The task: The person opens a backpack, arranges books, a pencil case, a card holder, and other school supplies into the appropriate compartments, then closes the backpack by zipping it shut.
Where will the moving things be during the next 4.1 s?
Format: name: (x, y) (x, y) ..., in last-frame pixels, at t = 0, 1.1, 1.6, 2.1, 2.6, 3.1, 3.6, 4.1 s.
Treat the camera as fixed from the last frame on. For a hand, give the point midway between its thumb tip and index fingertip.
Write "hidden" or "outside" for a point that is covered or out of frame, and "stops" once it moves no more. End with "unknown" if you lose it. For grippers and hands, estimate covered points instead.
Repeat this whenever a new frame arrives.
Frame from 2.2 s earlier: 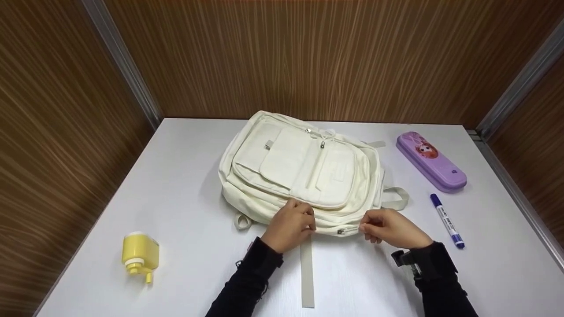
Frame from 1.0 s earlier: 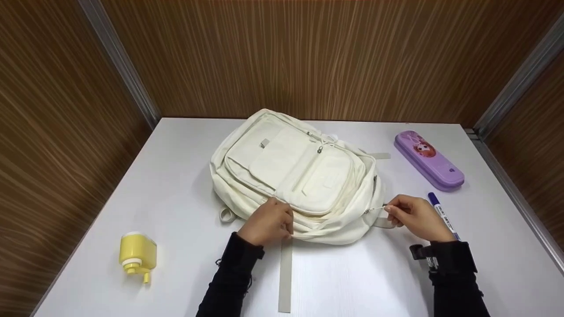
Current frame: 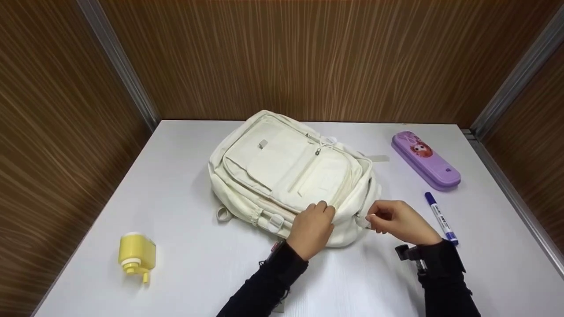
left hand: (335, 219) (316, 231) (298, 235) (301, 236) (340, 226) (339, 221) (340, 219) (336, 227)
right hand: (373, 218) (385, 205) (396, 199) (395, 194) (389, 201) (385, 203) (387, 188) (389, 185)

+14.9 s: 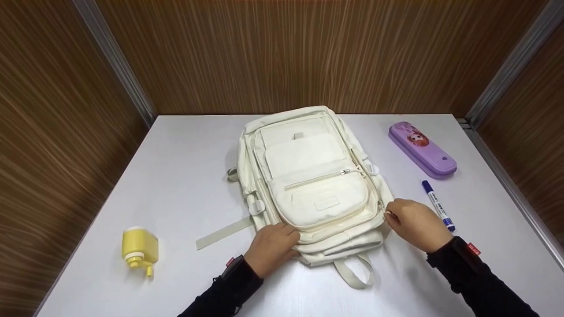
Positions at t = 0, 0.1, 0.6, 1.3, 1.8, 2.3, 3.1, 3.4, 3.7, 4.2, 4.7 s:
left hand: (298, 244) (299, 242) (303, 243) (287, 242) (296, 243) (308, 241) (263, 201) (267, 202) (272, 207) (277, 210) (279, 210)
right hand: (395, 215) (392, 218) (363, 240) (360, 233) (342, 233) (333, 236) (346, 233) (351, 231) (356, 236) (345, 248) (336, 242)

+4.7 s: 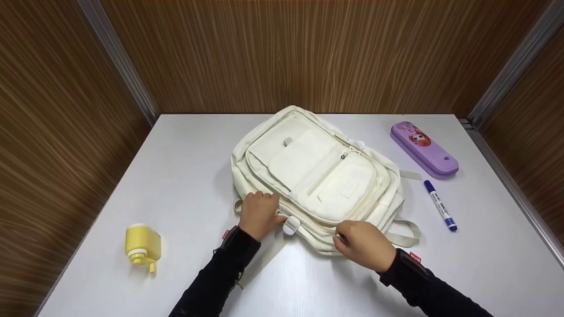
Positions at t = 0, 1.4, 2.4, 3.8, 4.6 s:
left hand: (285, 210) (283, 214) (293, 222) (283, 215) (275, 199)
right hand: (346, 238) (319, 228) (296, 218) (387, 181) (390, 190)

